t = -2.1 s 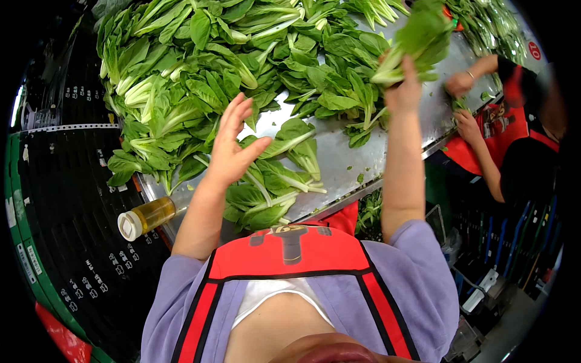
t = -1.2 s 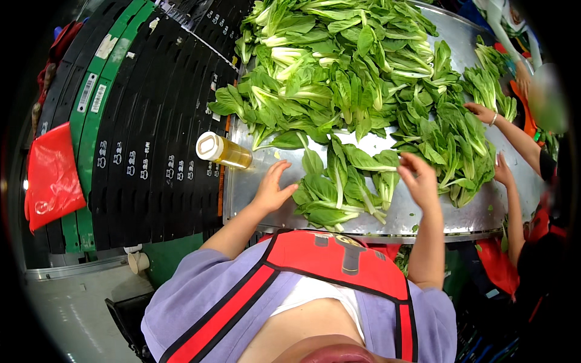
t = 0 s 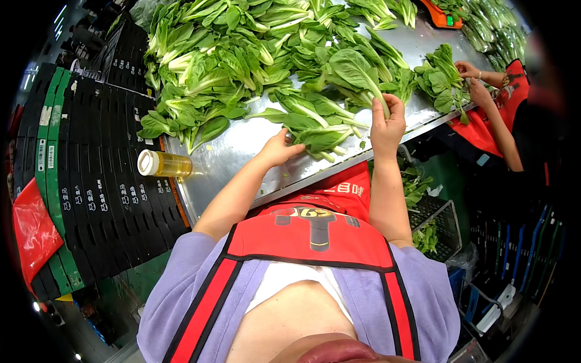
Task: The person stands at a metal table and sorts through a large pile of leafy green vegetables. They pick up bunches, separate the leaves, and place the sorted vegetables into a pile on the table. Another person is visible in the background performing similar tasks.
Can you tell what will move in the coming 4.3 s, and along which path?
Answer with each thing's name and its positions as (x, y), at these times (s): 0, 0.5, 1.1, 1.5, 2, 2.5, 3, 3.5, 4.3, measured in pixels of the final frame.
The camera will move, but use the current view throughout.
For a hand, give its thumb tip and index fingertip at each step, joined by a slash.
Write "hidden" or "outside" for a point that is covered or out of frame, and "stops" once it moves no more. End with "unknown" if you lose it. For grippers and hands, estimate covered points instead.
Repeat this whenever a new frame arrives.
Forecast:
gathered bunch of bok choy: (360, 77) (265, 81) (268, 71) (269, 83) (261, 88) (276, 92) (280, 92) (266, 81) (278, 82)
left hand: (301, 146)/(288, 127) (276, 101)/(285, 95) (270, 95)/(280, 92) (278, 98)/(286, 91) (278, 98)/(284, 88) (289, 118)/(294, 109) (287, 125)/(297, 117) (265, 97)/(284, 92) (268, 94)/(286, 97)
right hand: (374, 101)/(379, 100) (309, 108)/(307, 109) (284, 106)/(284, 98) (288, 112)/(292, 103) (299, 106)/(297, 103) (293, 89)/(294, 78) (296, 91)/(298, 81) (306, 120)/(303, 115) (287, 92)/(287, 81)

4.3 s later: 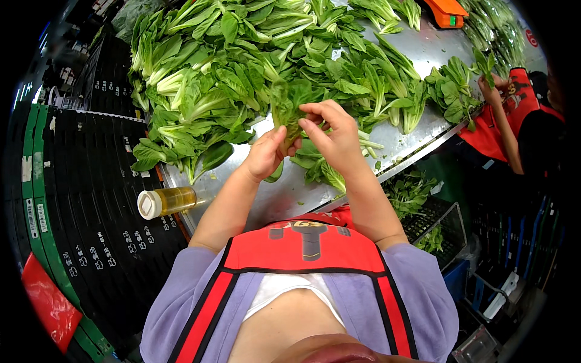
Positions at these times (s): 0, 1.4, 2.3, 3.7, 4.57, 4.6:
gathered bunch of bok choy: (290, 109) (244, 105) hidden (269, 117) (257, 114) (258, 114)
left hand: (280, 124)/(300, 125) (244, 116)/(270, 109) unknown
right hand: (306, 124)/(306, 112) (344, 133)/(342, 123) (375, 108)/(374, 112) (313, 139)/(314, 133) (329, 147)/(332, 144) (329, 147)/(332, 144)

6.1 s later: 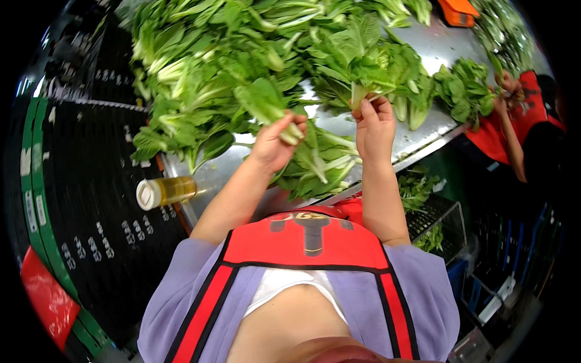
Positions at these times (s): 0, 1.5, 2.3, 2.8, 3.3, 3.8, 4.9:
gathered bunch of bok choy: (270, 107) (261, 99) (267, 102) (275, 103) (262, 107) (248, 101) (247, 104)
left hand: (286, 117)/(291, 115) (287, 120)/(292, 104) (287, 120)/(293, 110) (292, 120)/(300, 113) (284, 112)/(286, 104) (266, 106)/(267, 95) (257, 111)/(262, 105)
right hand: (365, 102)/(368, 97) (309, 127)/(300, 126) (312, 125)/(313, 116) (302, 128)/(304, 123) (313, 115)/(312, 111) (324, 165)/(329, 155) (349, 107)/(351, 100)

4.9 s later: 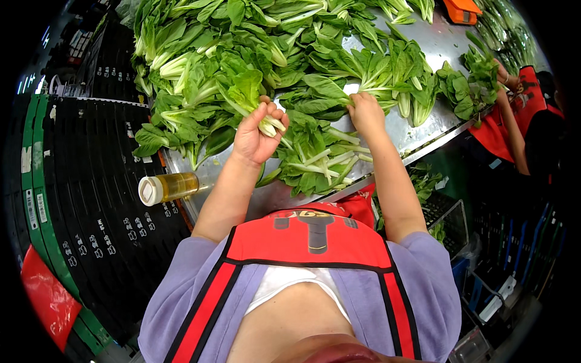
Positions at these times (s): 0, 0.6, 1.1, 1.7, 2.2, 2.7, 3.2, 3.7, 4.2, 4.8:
gathered bunch of bok choy: (250, 100) (271, 108) (267, 103) (267, 96) (266, 98) (263, 93) (251, 88) (264, 93) (226, 101) (252, 112)
large leafy bok choy: (327, 93) (332, 74) (306, 79) (319, 84) (295, 86) (289, 83) (311, 62) (289, 82) hidden hidden
left hand: (259, 107)/(265, 101) (286, 113)/(293, 114) (293, 114)/(297, 111) (298, 120)/(299, 105) (294, 113)/(294, 103) (273, 106)/(288, 103) (272, 97)/(279, 89) (290, 107)/(295, 97) (238, 100)/(240, 87) (266, 111)/(268, 102)
right hand: (352, 103)/(353, 96) (351, 101)/(356, 92) (304, 132)/(307, 115) (316, 124)/(316, 115) (304, 139)/(304, 127) (319, 154)/(321, 138) (318, 108)/(321, 98) (302, 118)/(308, 115) (324, 131)/(324, 122) (351, 106)/(352, 101)

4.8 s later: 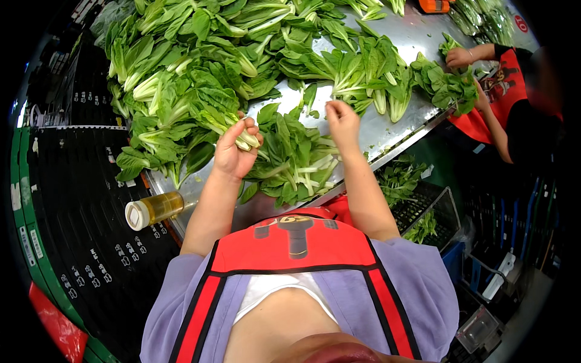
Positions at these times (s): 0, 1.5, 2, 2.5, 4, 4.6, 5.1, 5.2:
gathered bunch of bok choy: (227, 125) (249, 107) (248, 102) (240, 105) (242, 111) (243, 101) stops
broad-leaved bok choy: (375, 68) (375, 68) (375, 68) (375, 68) (366, 66) (261, 90) (260, 93) (251, 91)
left hand: (240, 123)/(243, 114) (283, 129)/(280, 114) (279, 121)/(286, 111) (273, 118)/(267, 104) (258, 120)/(261, 108) (275, 119)/(274, 105) (269, 122)/(273, 108) (267, 122)/(271, 107)
right hand: (327, 109)/(328, 103) (309, 118)/(318, 108) (302, 125)/(293, 116) (285, 131)/(287, 124) (368, 88)/(361, 85) (286, 134)/(289, 112) (285, 132)/(291, 125) (287, 132)/(291, 127)

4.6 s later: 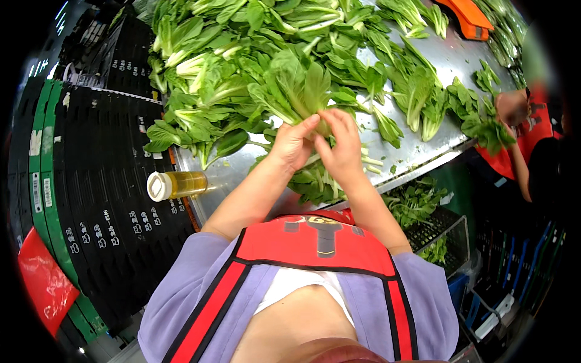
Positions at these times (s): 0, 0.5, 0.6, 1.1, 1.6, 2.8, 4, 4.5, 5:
gathered bunch of bok choy: (286, 95) (285, 94) (283, 94) (274, 94) (277, 92) (357, 92) (431, 51) stops
broad-leaved bok choy: (310, 86) (309, 89) (300, 85) (289, 92) (301, 78) hidden hidden hidden hidden
single bok choy: (418, 95) (418, 95) (418, 95) (418, 95) (418, 95) (418, 95) (419, 97) (338, 99) (330, 103)
left hand: (314, 118)/(314, 105) (308, 120)/(313, 108) (306, 120)/(311, 107) (291, 124)/(300, 100) (293, 111)/(300, 102) (333, 143)/(321, 99) (314, 131)/(314, 116) (335, 120)/(347, 116) (328, 123)/(329, 112)
right hand: (323, 134)/(329, 113) (322, 132)/(328, 126) (324, 133)/(328, 128) (327, 147)/(331, 136) (321, 120)/(329, 115) (350, 106)/(349, 93) (412, 114)/(418, 115) (349, 125)/(337, 129) (341, 131)/(341, 129)

